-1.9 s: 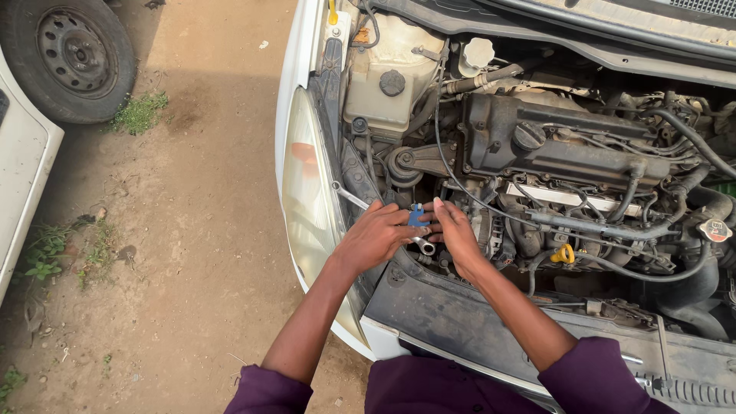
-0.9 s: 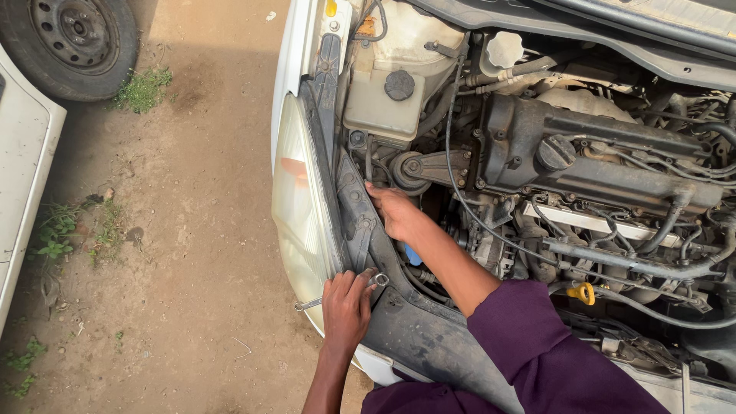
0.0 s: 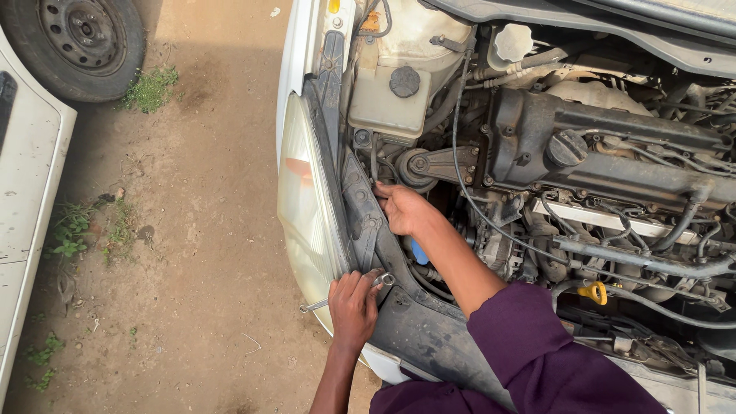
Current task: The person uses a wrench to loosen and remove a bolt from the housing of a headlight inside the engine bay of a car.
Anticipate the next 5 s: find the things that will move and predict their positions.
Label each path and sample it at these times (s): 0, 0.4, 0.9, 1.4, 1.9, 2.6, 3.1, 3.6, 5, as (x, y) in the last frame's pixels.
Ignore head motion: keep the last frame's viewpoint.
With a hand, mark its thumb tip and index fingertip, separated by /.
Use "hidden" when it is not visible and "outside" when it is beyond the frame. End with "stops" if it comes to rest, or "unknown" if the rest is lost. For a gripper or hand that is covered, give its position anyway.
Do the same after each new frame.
silver double-ended ring wrench: (346, 296) (343, 292) (345, 295) (345, 297) (344, 297) (343, 297) (391, 260) (398, 245) (359, 128)
left hand: (378, 283)/(380, 271) (376, 279)/(377, 269) (377, 281)/(378, 272) (377, 283)/(378, 275) (376, 283)/(376, 276) (376, 286)/(379, 272) (424, 290)/(424, 288) (416, 281)/(426, 272) (378, 111)/(374, 107)
right hand: (377, 181)/(364, 187) (374, 186)/(363, 189) (373, 184)/(359, 190) (376, 175)/(358, 190) (375, 169)/(357, 190) (383, 177)/(380, 188) (440, 284)/(445, 283) (433, 276)/(436, 291) (482, 309)/(473, 312)

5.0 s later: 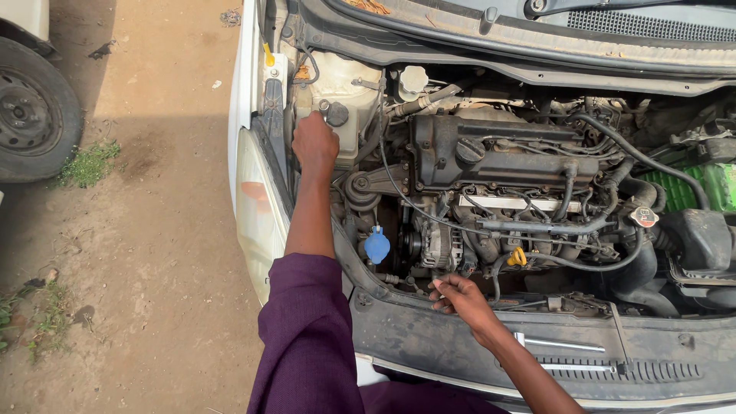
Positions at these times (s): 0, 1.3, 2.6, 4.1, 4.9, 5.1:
silver double-ended ring wrench: (313, 145) (356, 228) (361, 220) (355, 150) (359, 216) (356, 220)
left hand: (326, 130)/(323, 127) (384, 251)/(384, 248) (400, 237)/(396, 232) (389, 135)/(387, 127) (382, 240)/(391, 234) (376, 244)/(388, 241)
right hand: (438, 282)/(432, 290) (396, 246)/(396, 248) (409, 229)/(411, 234) (423, 280)/(416, 283) (397, 236)/(400, 238) (393, 241)/(396, 245)

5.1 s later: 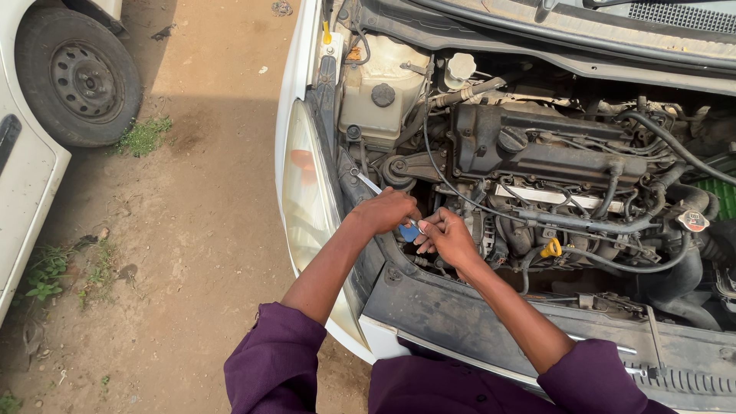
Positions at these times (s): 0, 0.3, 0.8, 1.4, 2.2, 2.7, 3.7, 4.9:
silver double-ended ring wrench: (389, 200) (385, 208) (389, 217) (390, 215) (400, 197) (362, 127) (358, 126) (379, 216)
left hand: (406, 225)/(417, 224) (402, 235)/(413, 234) (404, 243)/(415, 242) (408, 243)/(416, 241) (421, 214)/(434, 212) (374, 110)/(374, 107) (378, 104)/(371, 106) (401, 248)/(409, 242)
right hand: (423, 223)/(425, 228) (417, 233)/(420, 238) (421, 242)/(423, 247) (422, 242)/(423, 247) (441, 237)/(436, 242) (456, 259)/(449, 266) (443, 276)/(438, 281) (448, 282)/(442, 287)

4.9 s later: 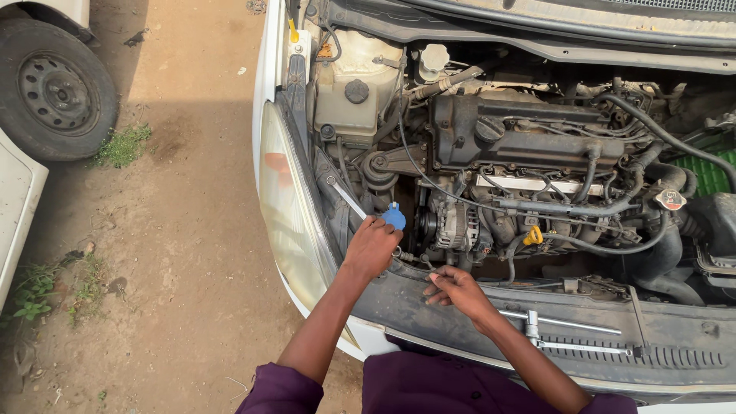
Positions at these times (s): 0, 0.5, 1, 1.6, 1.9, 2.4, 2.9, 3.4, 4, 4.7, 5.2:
silver double-ended ring wrench: (362, 215) (310, 220) (311, 220) (310, 220) (352, 223) (357, 144) (322, 125) (362, 103) (340, 218) (336, 224) (342, 221)
left hand: (386, 246)/(394, 239) (303, 264)/(315, 247) (307, 247)/(300, 224) (297, 241)/(295, 238) (375, 245)/(374, 249) (374, 114)/(389, 97) (338, 97)/(342, 76) (391, 73)/(404, 61) (342, 247)/(358, 260) (335, 252)/(354, 264) (348, 243)/(366, 256)
right hand: (435, 277)/(430, 282) (431, 284)/(426, 290) (434, 286)/(429, 292) (437, 286)/(431, 290) (439, 283)/(433, 289) (450, 281)/(443, 287) (458, 281)/(450, 289) (455, 278)/(447, 286) (453, 284)/(446, 292) (455, 287)/(448, 294) (459, 291)/(451, 298)

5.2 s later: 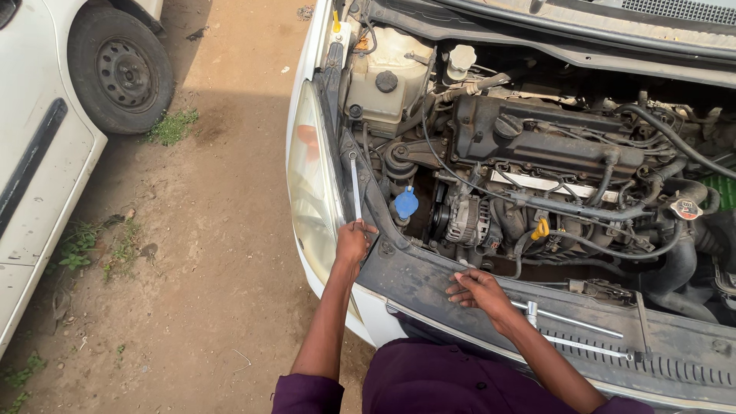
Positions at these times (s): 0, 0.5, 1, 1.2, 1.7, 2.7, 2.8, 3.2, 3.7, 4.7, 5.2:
silver double-ended ring wrench: (357, 197) (362, 199) (384, 183) (393, 155) (359, 129) (361, 120) (359, 118) (363, 118) (353, 104) (341, 195) (342, 199)
small headlight mounting bolt: (352, 155) (348, 157) (352, 155) (348, 159) (340, 168) (344, 161) stops
left hand: (360, 218)/(375, 232) (367, 214)/(383, 224) (405, 193)/(420, 199) (435, 149)/(431, 144) (375, 86)/(383, 80) (367, 75)/(380, 74) (367, 71)/(377, 71) (372, 73)/(380, 74) (374, 66)/(381, 57) (333, 218)/(343, 232) (336, 221)/(351, 236)
right hand: (461, 275)/(453, 282) (464, 277)/(457, 285) (464, 273)/(457, 282) (470, 273)/(462, 282) (485, 269)/(478, 277) (494, 281)/(487, 289) (493, 281)/(486, 290) (492, 280)/(484, 289) (490, 280)/(483, 287) stops

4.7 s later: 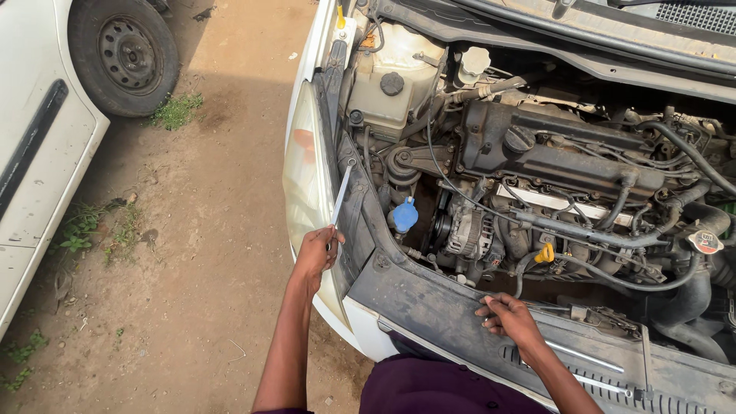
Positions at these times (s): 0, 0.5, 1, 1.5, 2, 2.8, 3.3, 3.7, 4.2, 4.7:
silver double-ended ring wrench: (339, 204) (341, 208) (348, 211) (391, 190) (378, 136) (369, 129) (365, 128) (370, 125) (363, 128) (362, 126)
left hand: (331, 227)/(340, 242) (333, 231)/(348, 247) (347, 233)/(361, 249) (425, 201)/(429, 203) (400, 99)/(409, 89) (376, 83)/(383, 73) (375, 84)/(382, 75) (381, 82)/(381, 71) (372, 85)/(375, 81) (371, 78)/(374, 67)

